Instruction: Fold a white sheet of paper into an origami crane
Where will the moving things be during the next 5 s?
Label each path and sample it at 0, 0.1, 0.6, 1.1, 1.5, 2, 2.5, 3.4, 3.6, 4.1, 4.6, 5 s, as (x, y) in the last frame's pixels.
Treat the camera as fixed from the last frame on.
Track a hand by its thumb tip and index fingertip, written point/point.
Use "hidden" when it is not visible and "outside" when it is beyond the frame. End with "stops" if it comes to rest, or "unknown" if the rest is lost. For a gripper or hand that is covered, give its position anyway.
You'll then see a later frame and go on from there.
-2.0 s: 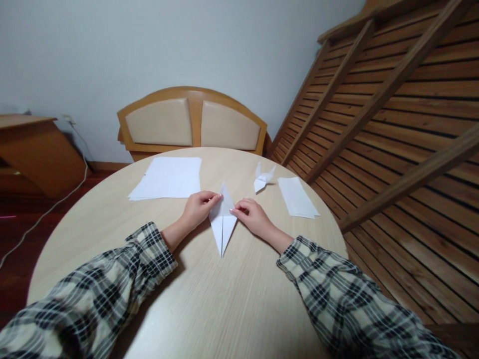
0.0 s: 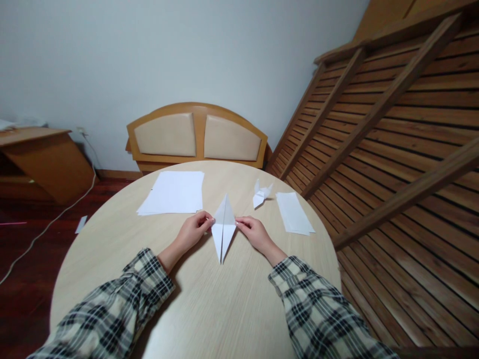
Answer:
white diamond-shaped folded paper: (224, 225) (224, 226) (224, 226) (222, 221) (218, 220) (220, 226) (216, 238) (214, 247) (215, 247) (216, 246) stops
left hand: (214, 220)/(212, 225) (214, 220)/(212, 226) (215, 221)/(212, 224) (217, 215)/(216, 208) (220, 214)/(220, 217) (223, 218)/(222, 221) (218, 215)/(215, 223) (216, 213)/(218, 219) (216, 212)/(220, 212) (213, 211)/(215, 207) (213, 211)/(213, 208) (214, 213)/(215, 213)
right hand: (235, 223)/(231, 222) (235, 223)/(231, 222) (234, 223)/(232, 222) (230, 218)/(230, 215) (227, 213)/(231, 205) (224, 213)/(231, 225) (218, 225)/(227, 236) (217, 232)/(228, 242) (217, 231)/(227, 242) (218, 229)/(226, 241) (218, 230)/(226, 241) (220, 231)/(231, 241)

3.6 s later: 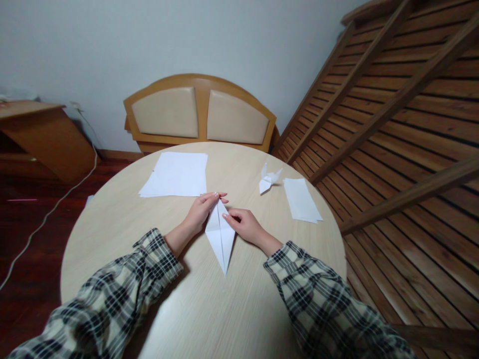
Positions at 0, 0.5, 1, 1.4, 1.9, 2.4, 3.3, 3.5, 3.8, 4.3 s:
white diamond-shaped folded paper: (220, 231) (222, 230) (222, 230) (225, 231) (227, 233) (232, 214) (234, 211) (233, 209) (230, 204) (233, 200)
left hand: (222, 196)/(225, 196) (219, 195)/(220, 191) (219, 195)/(219, 192) (220, 197)/(221, 197) (220, 197)/(219, 201) (227, 204)/(219, 219) (228, 205)/(218, 219) (227, 205)/(218, 218) (223, 199)/(216, 214) (231, 214)/(225, 222)
right hand: (223, 215)/(233, 226) (223, 213)/(232, 225) (223, 214)/(232, 225) (226, 215)/(236, 225) (226, 216)/(238, 226) (239, 200)/(244, 212) (240, 198)/(245, 210) (240, 197)/(244, 210) (232, 204)/(232, 207) (235, 200)/(238, 207)

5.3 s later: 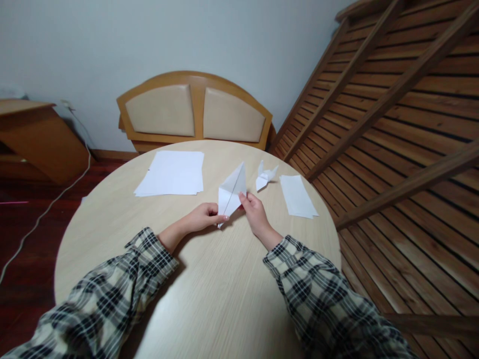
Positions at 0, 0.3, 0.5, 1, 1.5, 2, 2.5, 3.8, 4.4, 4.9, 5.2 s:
white diamond-shaped folded paper: (231, 194) (234, 198) (235, 194) (230, 197) (232, 208) (228, 218) stops
left hand: (229, 220)/(222, 225) (226, 220)/(220, 226) (226, 210)/(223, 213) (221, 204)/(222, 189) (225, 220)/(232, 208) (226, 231)/(233, 216) (226, 230)/(221, 224) (222, 225)/(217, 228) (221, 220)/(218, 225) stops
right hand: (239, 192)/(239, 204) (242, 192)/(244, 204) (244, 191)/(243, 202) (230, 200)/(231, 208) (235, 198)/(244, 218) (229, 221)/(226, 222) (231, 229)/(225, 225) (229, 226)/(231, 225) (231, 219)/(233, 222) stops

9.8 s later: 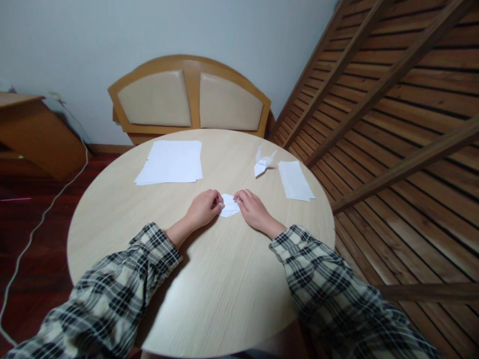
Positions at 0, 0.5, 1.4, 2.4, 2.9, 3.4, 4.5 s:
right hand: (239, 200)/(233, 201) (228, 204)/(231, 200) (235, 207)/(230, 206) (234, 209)/(229, 207) (231, 213)/(228, 208) (232, 208)/(229, 209) (234, 200)/(233, 207)

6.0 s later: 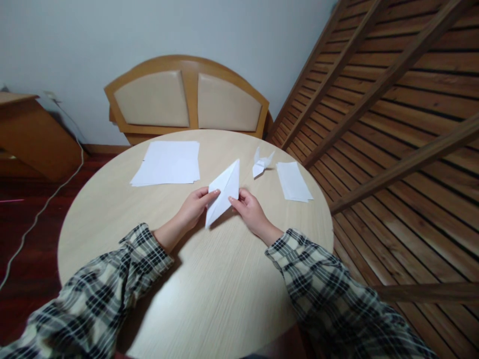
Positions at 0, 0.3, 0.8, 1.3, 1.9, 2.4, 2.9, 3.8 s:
white diamond-shaped folded paper: (223, 191) (219, 195) (215, 206) (220, 208) stops
left hand: (221, 194)/(222, 196) (215, 192)/(213, 197) (215, 202)/(212, 206) (215, 216)/(213, 216) (218, 216)/(213, 219) stops
right hand: (227, 198)/(228, 197) (234, 194)/(238, 207) (224, 218)/(221, 216) (222, 218)/(223, 219) (226, 215)/(228, 217) (227, 212)/(232, 216) stops

